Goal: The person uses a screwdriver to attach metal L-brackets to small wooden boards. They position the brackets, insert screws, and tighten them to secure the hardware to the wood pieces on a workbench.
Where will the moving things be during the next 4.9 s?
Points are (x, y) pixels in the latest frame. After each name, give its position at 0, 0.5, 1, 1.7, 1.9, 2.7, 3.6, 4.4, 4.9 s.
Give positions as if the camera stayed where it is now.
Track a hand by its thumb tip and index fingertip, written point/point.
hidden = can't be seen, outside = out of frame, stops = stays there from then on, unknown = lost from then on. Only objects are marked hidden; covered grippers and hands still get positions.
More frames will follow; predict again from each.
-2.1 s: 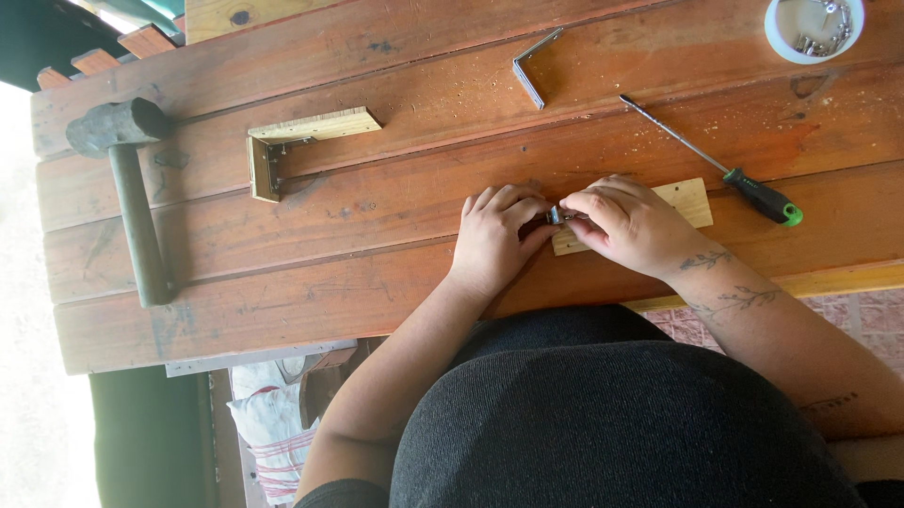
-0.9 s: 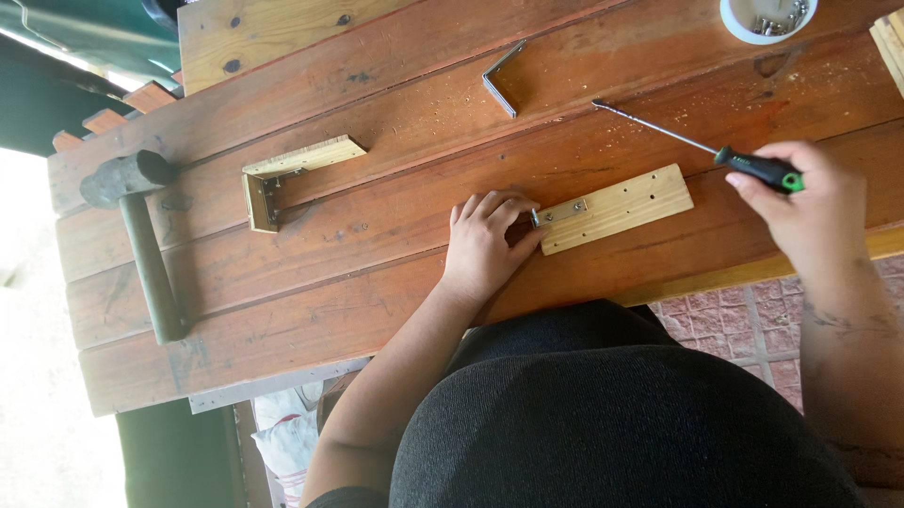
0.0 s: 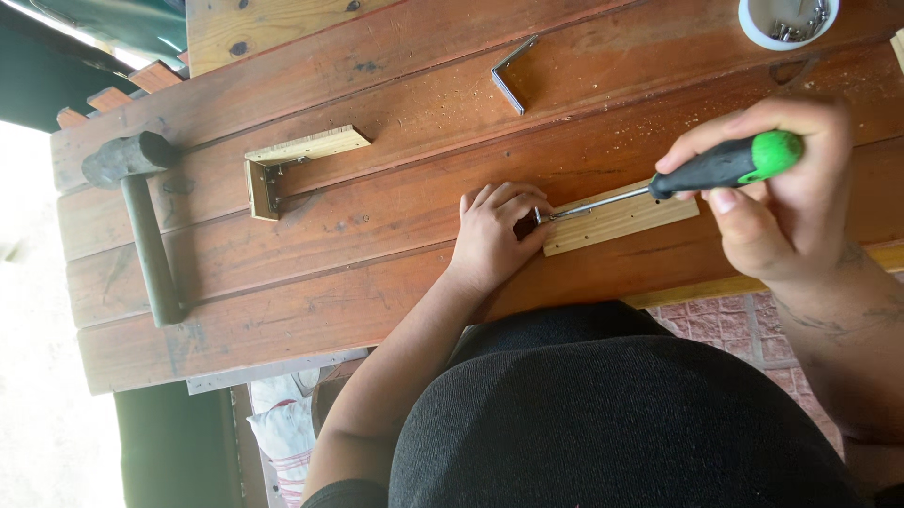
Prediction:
screwdriver with black and green handle: (661, 186) (632, 191) (586, 185) (595, 157) (575, 161) (593, 155) (580, 155) (590, 153) (583, 176)
long wooden board with metal L-bracket: (619, 217) (616, 217) (578, 232) (599, 226) (582, 236) (598, 226) (583, 233) (594, 227) (584, 231)
right hand: (716, 187)/(747, 135) (666, 197)/(637, 169) (580, 186)/(569, 128) (556, 154)/(582, 109) (556, 180)/(559, 119) (545, 159)/(575, 97) (560, 170)/(550, 112) (542, 151)/(582, 131) (585, 187)/(556, 129)

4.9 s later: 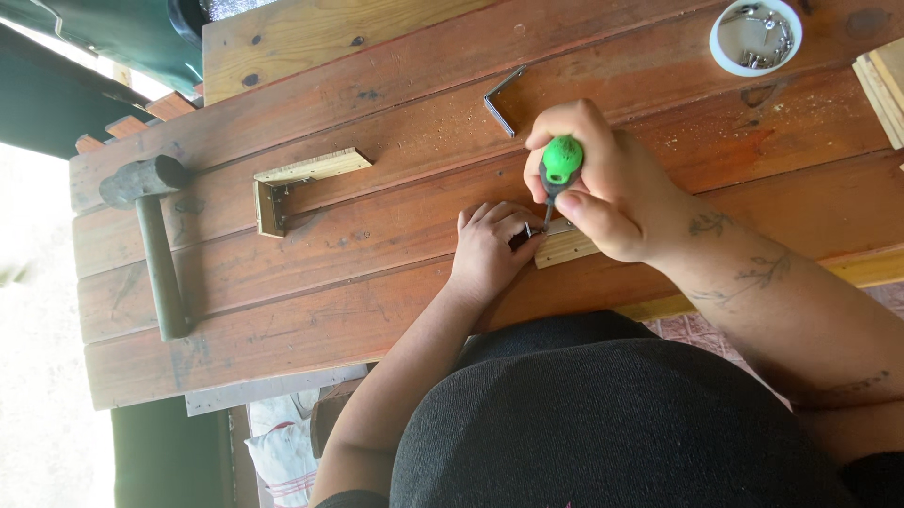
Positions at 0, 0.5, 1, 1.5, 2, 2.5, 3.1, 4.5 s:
screwdriver with black and green handle: (555, 185) (550, 176) (576, 173) (571, 195) (588, 185) (562, 212) hidden (705, 176)
long wooden board with metal L-bracket: (573, 246) (592, 239) (607, 230) (606, 231) (607, 232) (605, 231) (592, 240) (617, 213)
right hand: (559, 197)/(535, 147) (543, 182)/(552, 163) (545, 183)/(556, 153) (599, 184)/(619, 179) (607, 193)/(653, 153) (617, 184)/(603, 203) (602, 187)/(592, 207) (718, 198)/(728, 171)

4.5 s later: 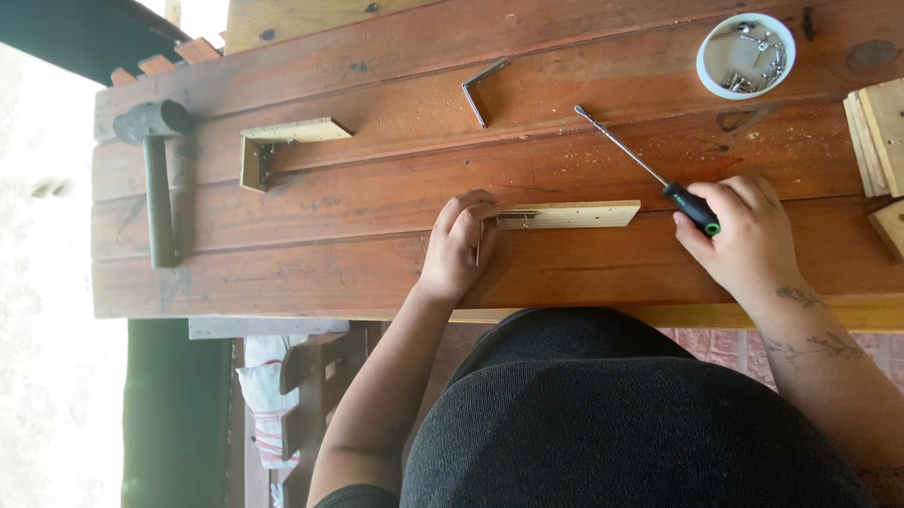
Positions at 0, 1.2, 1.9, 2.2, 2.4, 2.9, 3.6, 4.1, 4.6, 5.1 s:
screwdriver with black and green handle: (671, 190) (604, 228) (485, 198) (483, 198) (443, 203) (431, 202) hidden hidden hidden (541, 203)
long wooden board with metal L-bracket: (565, 214) (515, 206) (509, 229) (510, 228) (507, 226) (508, 229) (516, 234) (505, 237) (503, 231) (516, 227)
left hand: (487, 219)/(496, 210) (457, 208)/(460, 192) (455, 219)/(462, 204) stops
right hand: (681, 215)/(694, 188) (671, 234)/(706, 181) (521, 205)/(536, 169) (506, 208)/(529, 171) (473, 221)/(463, 187) (444, 220)/(462, 203) (484, 198)/(498, 206) (494, 193)/(491, 205) (531, 195)/(527, 223) (572, 214)/(588, 214)

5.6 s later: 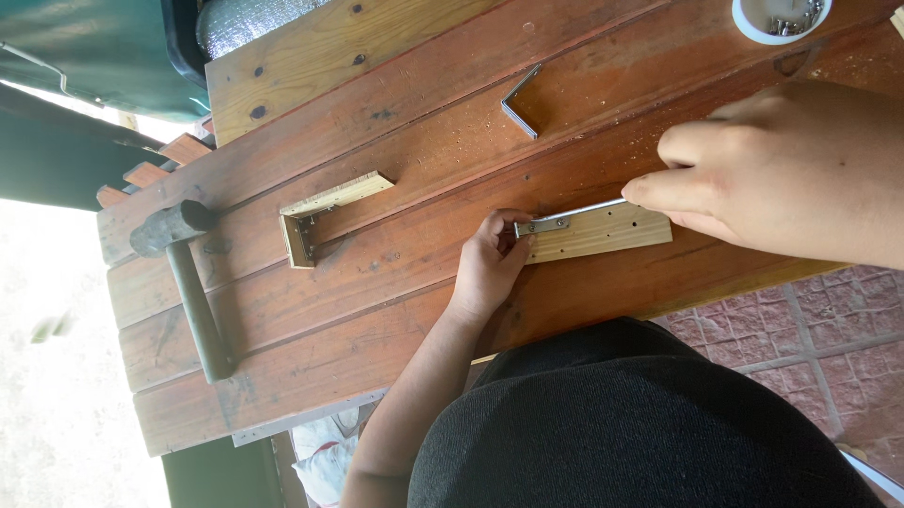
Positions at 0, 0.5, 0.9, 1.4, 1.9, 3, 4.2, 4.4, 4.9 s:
screwdriver with black and green handle: (619, 202) (585, 211) (548, 220) (576, 214) (742, 152) (746, 173) stops
long wooden board with metal L-bracket: (597, 231) (584, 233) (574, 245) (597, 233) (599, 229) (605, 188) (594, 181) (584, 180) (466, 196)
small square wooden piece: outside outside outside outside outside outside outside outside (643, 219)
left hand: (528, 241)/(529, 223) (529, 237)/(529, 222) (531, 238)/(520, 214) (534, 239)/(526, 224) (530, 242)/(523, 227) (577, 268)/(546, 251) (611, 224)/(617, 193) (604, 223)/(600, 187) (499, 230)/(481, 195)
right hand: (683, 198)/(653, 192) (649, 213)/(658, 223) (645, 180)/(648, 215) (628, 202)/(640, 216) (746, 169)/(744, 141) (651, 146)/(650, 123) outside outside (672, 233)/(675, 182)

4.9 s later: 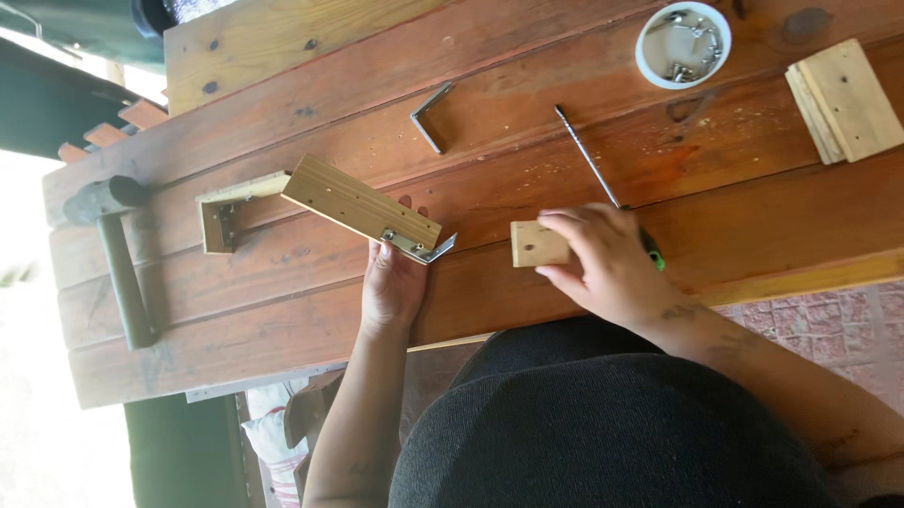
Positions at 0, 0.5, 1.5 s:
long wooden board with metal L-bracket: (362, 207) (347, 209) (413, 221)
small square wooden piece: (541, 243) (487, 242) (475, 251)
left hand: (388, 243)/(380, 207) (385, 248)/(365, 209) (445, 255)/(410, 206)
right hand: (542, 265)/(540, 220) (503, 258)/(481, 210) (496, 261)/(468, 225)

